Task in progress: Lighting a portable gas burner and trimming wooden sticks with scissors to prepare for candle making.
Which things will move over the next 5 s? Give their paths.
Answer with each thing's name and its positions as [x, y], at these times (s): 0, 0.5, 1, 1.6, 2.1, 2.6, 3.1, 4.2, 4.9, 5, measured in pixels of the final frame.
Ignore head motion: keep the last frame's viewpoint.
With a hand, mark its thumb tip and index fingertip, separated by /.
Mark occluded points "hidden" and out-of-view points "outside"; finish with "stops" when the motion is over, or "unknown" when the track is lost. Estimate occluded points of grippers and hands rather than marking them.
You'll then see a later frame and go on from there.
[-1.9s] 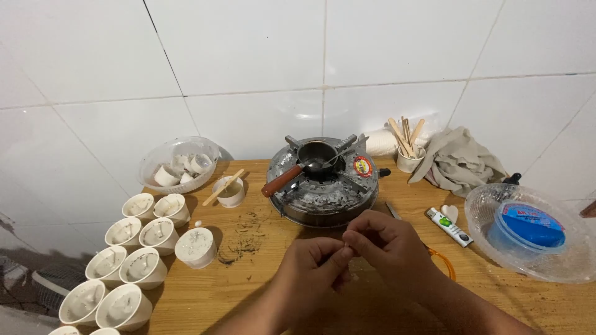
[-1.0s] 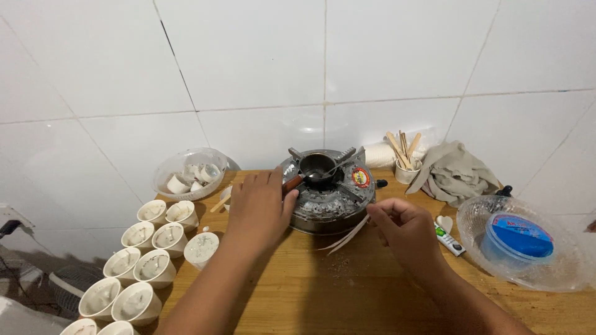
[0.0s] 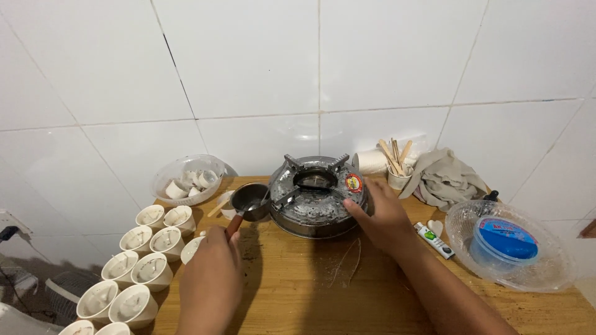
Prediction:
thin pale wick strands: [350, 262] [350, 262] [350, 262] [350, 262] [350, 262] [350, 262] [350, 262] [381, 274] [356, 253] [353, 250]
small metal pot with wooden handle and spoon: [250, 201] [248, 216] [252, 216] [252, 210] stops
round metal portable burner: [317, 196] [319, 198] [326, 204] [330, 203] [333, 201] [333, 201] [328, 208] [324, 204] stops
left hand: [236, 235]/[227, 250] [236, 246]/[230, 259] [250, 252]/[236, 254] [297, 210]/[285, 211] [294, 222]/[297, 224] [296, 229]/[297, 226] [292, 223]/[292, 218] [365, 272]/[352, 240] [343, 245]/[346, 238] [343, 247]/[346, 235]
right hand: [347, 200]/[356, 179] [356, 202]/[364, 186] [366, 206]/[384, 216] [378, 193]/[398, 206] [382, 200]/[380, 201] [384, 203]/[382, 203] [399, 210]/[408, 234] [389, 262]/[383, 264] [352, 245]/[351, 245] [349, 246]/[350, 245]

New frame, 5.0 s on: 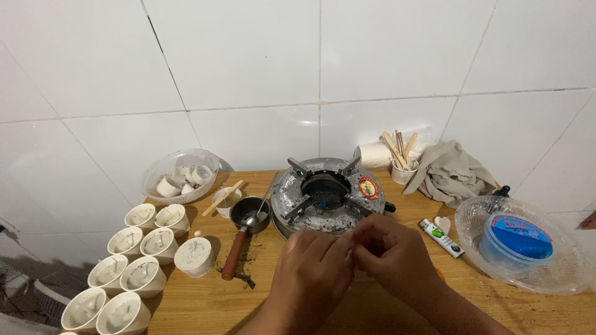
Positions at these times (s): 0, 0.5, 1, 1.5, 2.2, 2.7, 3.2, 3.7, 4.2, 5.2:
thin pale wick strands: [362, 255] [344, 240] [345, 240] [341, 231] [332, 211] [335, 213] [345, 220] [351, 223] [358, 228] [352, 224]
white lighter with green apple print: [441, 238] [441, 238] [441, 238] hidden hidden [426, 185] [407, 216] [399, 220] [390, 235] [386, 234]
left hand: [348, 249]/[352, 236] [339, 244]/[348, 229] [335, 245]/[341, 235] [328, 239]/[331, 235] [312, 226]/[321, 222] [313, 227]/[322, 222] [323, 233]/[327, 227] [334, 235]/[333, 244] [338, 244]/[341, 245] [334, 241]/[336, 242]
right hand: [354, 246]/[354, 245] [348, 244]/[348, 237] [357, 241]/[357, 244] [391, 216]/[385, 210] [448, 243]/[430, 245] [414, 185]/[415, 171] [414, 186]/[393, 225] [408, 189]/[387, 238] [382, 213]/[387, 249] [375, 209]/[383, 242]

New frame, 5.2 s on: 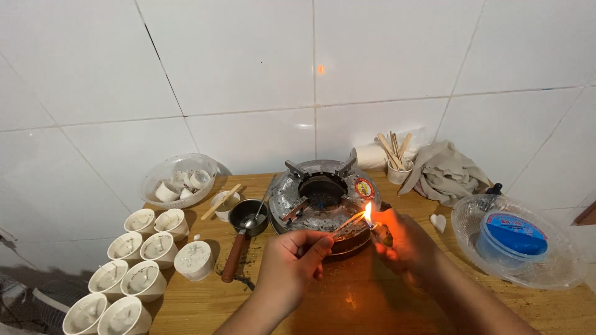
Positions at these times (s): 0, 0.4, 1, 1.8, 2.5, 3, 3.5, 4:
thin pale wick strands: [348, 223] [349, 224] [349, 223] [310, 188] [310, 197] [312, 185] [313, 197] [313, 197]
white lighter with green apple print: [381, 233] [381, 232] [384, 229] [437, 192] [434, 191] [431, 192] [432, 190] [400, 212]
left hand: [331, 241]/[333, 242] [331, 240]/[334, 242] [330, 239]/[333, 242] [289, 188]/[291, 189] [252, 170]/[255, 158] [291, 169]/[290, 171] [269, 143]/[267, 119] [255, 203]/[250, 193]
right hand: [370, 208]/[379, 241] [373, 212]/[380, 238] [377, 206]/[380, 244] [460, 164]/[421, 198] [453, 162]/[417, 198] [450, 162]/[415, 200] [453, 162]/[416, 197] [394, 219]/[405, 229]

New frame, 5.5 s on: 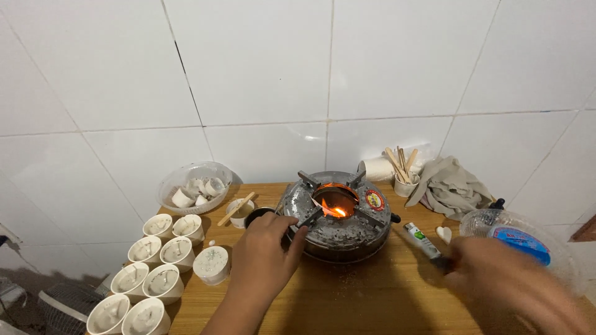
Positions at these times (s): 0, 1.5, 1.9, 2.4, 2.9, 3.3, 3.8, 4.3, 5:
orange-handled scissors: [440, 262] [369, 199] [380, 189] [359, 200] [434, 199] [423, 250] [409, 253] stops
left hand: [304, 230]/[296, 223] [297, 223]/[293, 230] [297, 223]/[294, 229] [295, 223]/[291, 233] [295, 222]/[291, 227] [290, 223]/[288, 221] [300, 235]/[296, 223] [295, 237]/[300, 226] [301, 239]/[303, 226]
right hand: [444, 278]/[448, 279] [376, 204]/[377, 200] [394, 197]/[387, 184] [366, 207]/[367, 202] [451, 205]/[432, 195] [425, 260]/[431, 254] [399, 249]/[407, 253] [394, 237]/[377, 239] [390, 242]/[379, 228]

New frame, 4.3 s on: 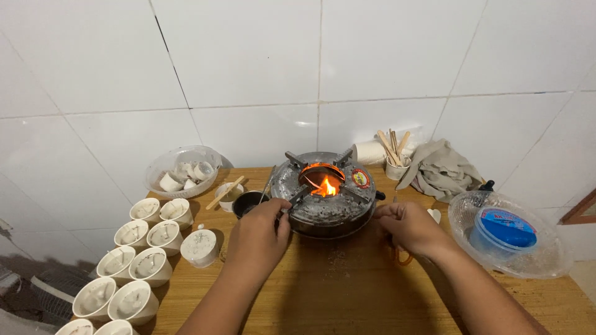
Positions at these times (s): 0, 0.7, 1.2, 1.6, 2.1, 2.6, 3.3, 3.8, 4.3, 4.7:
small plastic tub with blue lid: [503, 234] [503, 234] [508, 239] [500, 257] [462, 305] [465, 271] [437, 287] [490, 266] stops
wide clear plastic bowl: [508, 235] [508, 235] [517, 243] [516, 266] outside [462, 309] [394, 271] outside outside outside
left hand: [283, 219]/[289, 208] [288, 221]/[291, 208] [332, 243]/[332, 234] [386, 281]/[381, 256] [401, 303]/[397, 271] [399, 286]/[377, 261] [364, 295]/[355, 269] [315, 322]/[329, 272] outside outside
right hand: [383, 219]/[366, 221] [379, 224]/[369, 210] [486, 238]/[503, 188] [482, 276]/[480, 221] [430, 320]/[422, 258] [445, 281]/[450, 242] [430, 311]/[408, 268] [469, 285]/[482, 234] [453, 282]/[472, 222] [388, 278]/[385, 245]

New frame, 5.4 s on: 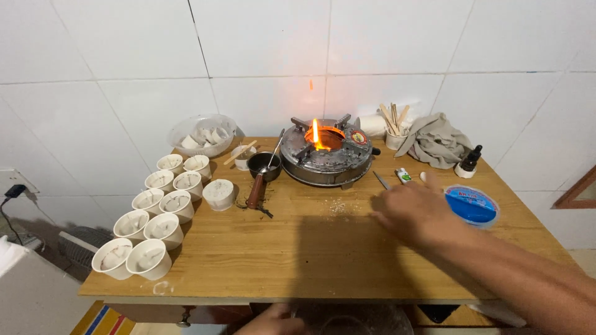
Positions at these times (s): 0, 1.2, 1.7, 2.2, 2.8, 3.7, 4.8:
wide clear plastic bowl: [352, 323] hidden hidden [357, 327] outside outside outside
flat wooden craft stick: hidden hidden hidden [389, 97] [354, 218] [340, 231] [359, 206]
right hand: [379, 208]/[395, 221] [396, 126]/[399, 127] [389, 131]/[395, 134] [402, 114]/[404, 113] [377, 225]/[370, 223] [358, 231]/[346, 225] [380, 216]/[360, 203]

